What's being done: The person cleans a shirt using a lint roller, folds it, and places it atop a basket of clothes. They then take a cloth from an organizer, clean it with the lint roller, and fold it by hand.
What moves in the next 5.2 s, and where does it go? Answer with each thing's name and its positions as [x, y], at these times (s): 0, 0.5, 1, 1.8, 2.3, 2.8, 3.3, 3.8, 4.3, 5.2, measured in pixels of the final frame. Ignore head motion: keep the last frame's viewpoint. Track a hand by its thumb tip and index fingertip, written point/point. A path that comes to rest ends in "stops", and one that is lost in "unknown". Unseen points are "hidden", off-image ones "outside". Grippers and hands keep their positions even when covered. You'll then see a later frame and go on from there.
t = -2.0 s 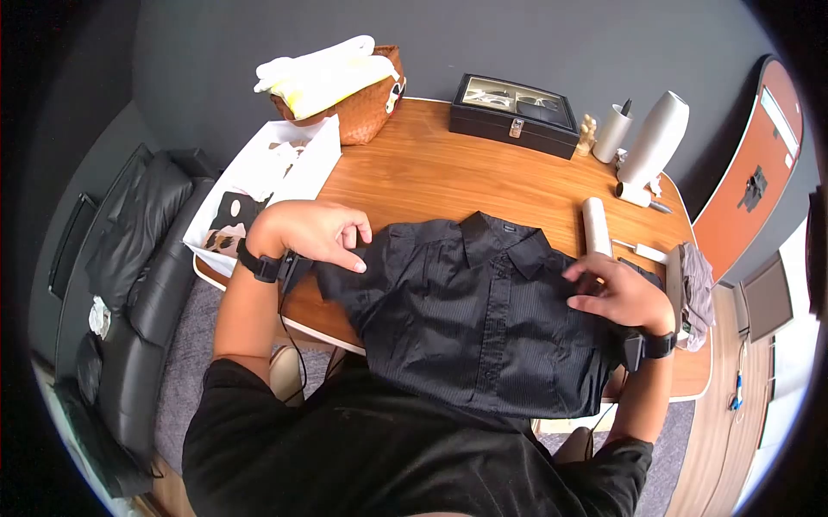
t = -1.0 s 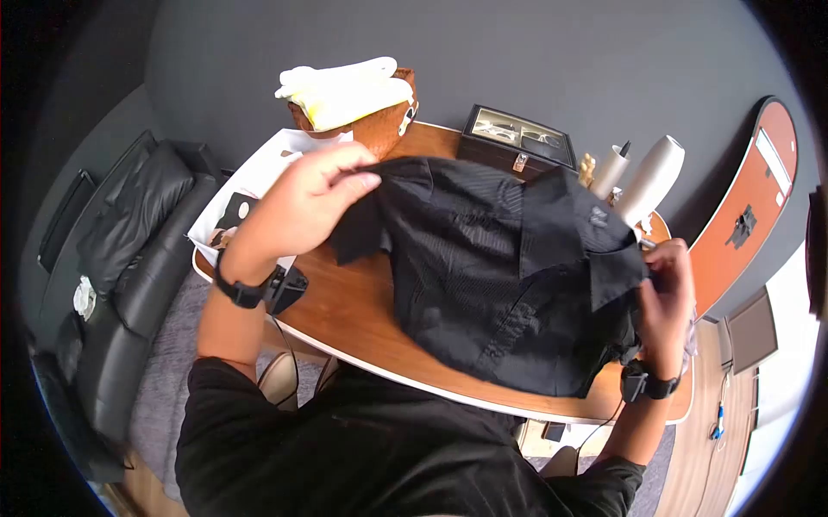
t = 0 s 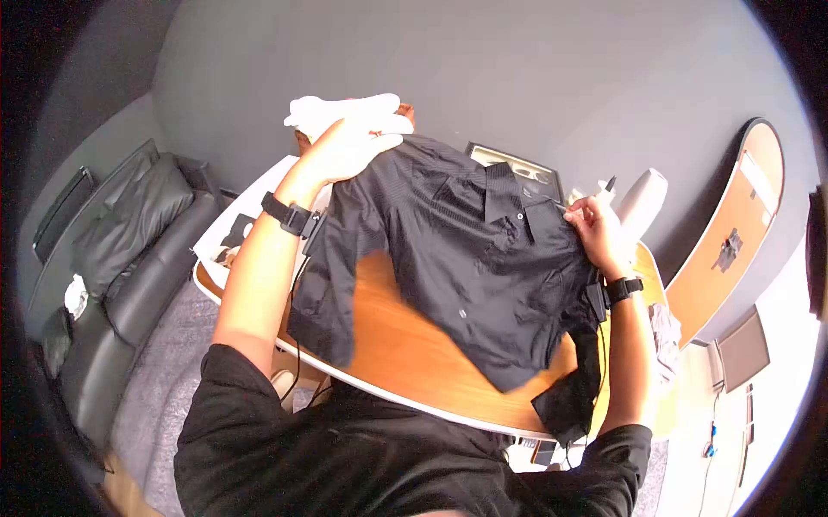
black pinstriped button-up shirt: [481, 256] [466, 257] [390, 268] [491, 161] [466, 290] [449, 332] stops
left hand: [401, 132]/[395, 133] [382, 95]/[385, 105] [417, 64]/[418, 74] unknown
right hand: [567, 217]/[576, 211] [572, 253]/[585, 251] [466, 322]/[439, 319] unknown

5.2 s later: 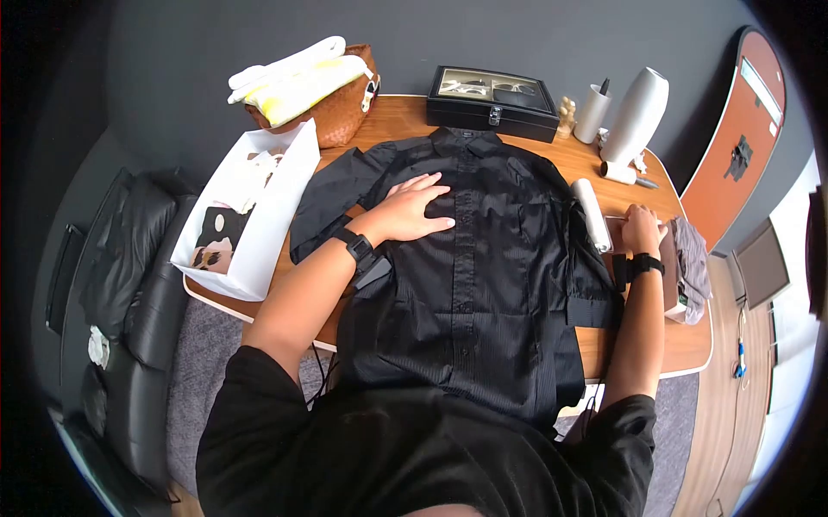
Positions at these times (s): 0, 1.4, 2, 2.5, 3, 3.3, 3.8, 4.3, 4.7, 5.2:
white lint roller: [594, 216] [532, 214] [456, 178] [482, 251] [518, 226] [562, 209] [502, 193] [549, 201] [490, 196] [534, 206]
left hand: [449, 223]/[445, 189] [442, 252]/[431, 181] [460, 234]/[469, 158] [440, 248]/[443, 188] [442, 252]/[438, 183] [442, 257]/[436, 183] [438, 262]/[434, 185] [445, 239]/[435, 184] [440, 243]/[426, 180] [438, 247]/[424, 178]
right hand: [626, 220]/[629, 218] [573, 171]/[576, 155] [484, 221]/[490, 191] [514, 208]/[506, 184] [554, 171]/[554, 169] [615, 164]/[610, 179] [579, 163]/[565, 172] [608, 174]/[602, 184] [570, 165]/[554, 178] [591, 179]/[586, 187]

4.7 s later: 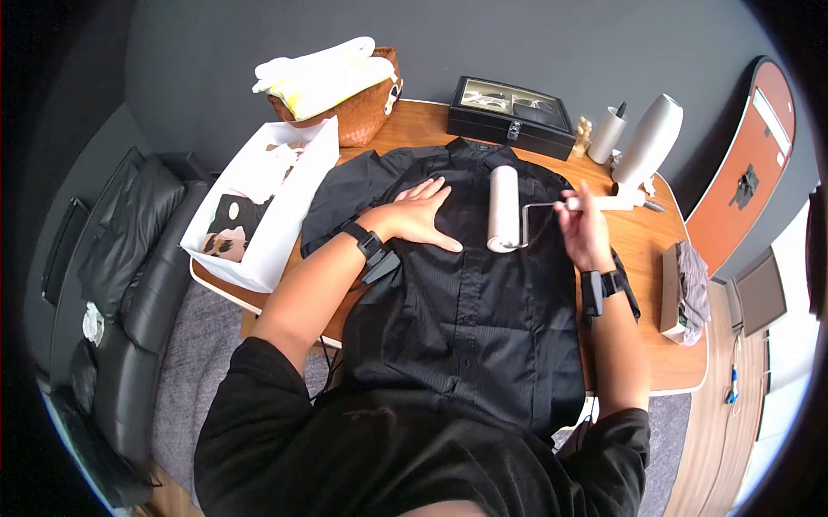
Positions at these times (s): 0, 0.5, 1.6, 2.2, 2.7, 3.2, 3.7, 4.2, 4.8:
white lint roller: [506, 208] [545, 221] [575, 222] [520, 209] [497, 188] [487, 181] [502, 194] [490, 177] [505, 173]
right hand: [584, 184]/[568, 195] [601, 199]/[597, 206] [639, 188]/[632, 193] [607, 187]/[598, 202] [560, 199]/[558, 204] [532, 226]/[526, 206] [550, 251]/[545, 226] [508, 231]/[507, 209] [524, 222]/[523, 204]

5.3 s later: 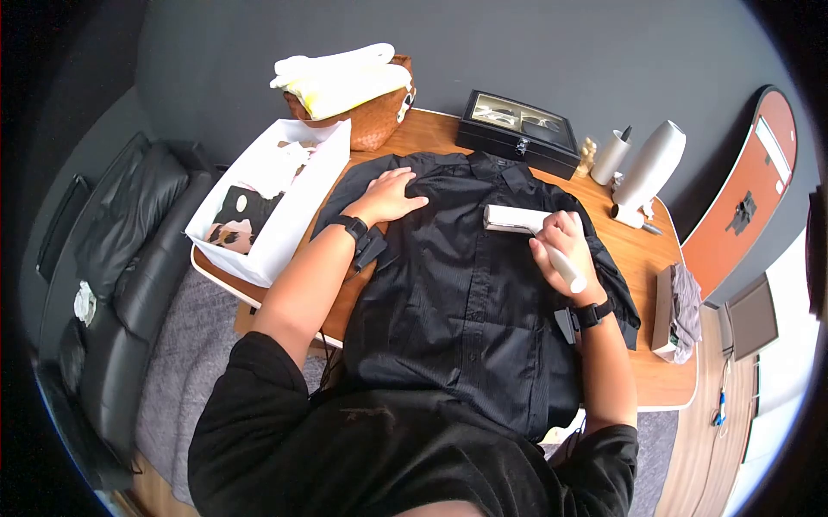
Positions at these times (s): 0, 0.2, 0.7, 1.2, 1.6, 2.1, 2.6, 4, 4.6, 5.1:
white lint roller: [520, 221] [519, 201] [527, 231] [520, 207] [523, 213] [523, 214] [524, 215] [530, 219] [546, 234] [515, 214]
left hand: [423, 200]/[413, 176] [430, 210]/[408, 172] [430, 222]/[408, 173] [428, 207]/[412, 175] [424, 204]/[413, 174] [418, 202]/[412, 175] [416, 200]/[412, 174] [426, 203]/[412, 173] unknown
right hand: [534, 244]/[543, 245] [525, 251]/[533, 240] [541, 247]/[555, 252] [523, 268]/[527, 242] [524, 252]/[527, 249] [527, 248]/[528, 249] [524, 254]/[528, 251] [545, 246]/[537, 237] [613, 205]/[594, 223] [595, 198]/[569, 211]

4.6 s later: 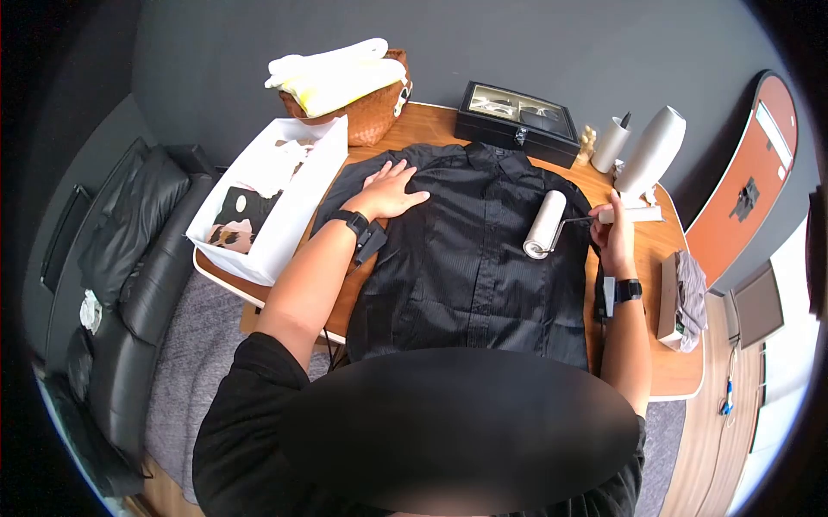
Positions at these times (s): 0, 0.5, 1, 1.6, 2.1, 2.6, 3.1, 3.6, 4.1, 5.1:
white lint roller: [547, 224] [514, 204] [519, 221] [529, 223] [490, 215] [560, 231] [494, 228] [535, 232] [518, 224] [534, 254]
right hand: [614, 192]/[596, 211] [595, 185]/[569, 199] [583, 208]/[570, 215] [593, 208]/[577, 218] [556, 210]/[541, 220] [617, 211]/[607, 211] [567, 204]/[546, 217] [598, 205]/[585, 216] [584, 197]/[568, 213] [587, 212]/[579, 218]

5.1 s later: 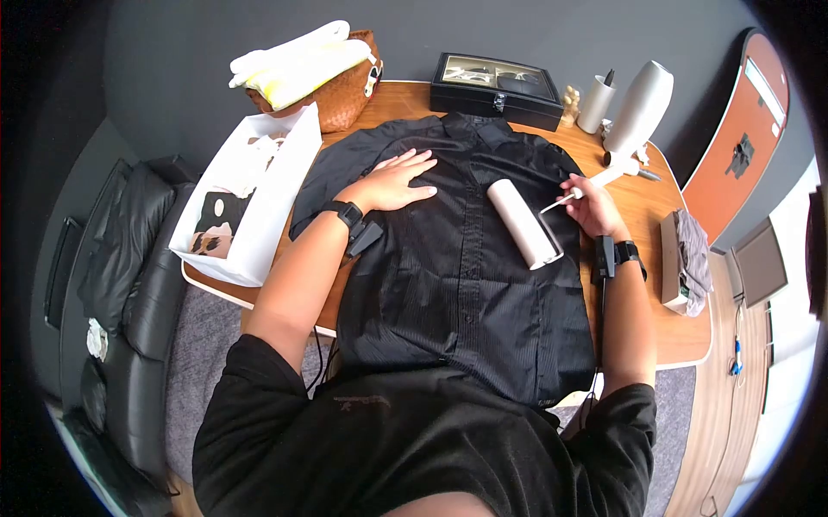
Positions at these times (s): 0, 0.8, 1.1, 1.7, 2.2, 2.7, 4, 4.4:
white lint roller: [524, 224] [483, 234] [557, 211] [475, 233] [476, 232] [495, 225] [437, 246] [458, 238]
right hand: [576, 175]/[568, 182] [544, 180]/[534, 193] [603, 172]/[599, 178] [534, 184]/[524, 200] [565, 174]/[557, 180] [573, 165]/[570, 174] [530, 181]/[520, 192] [544, 179]/[537, 188]

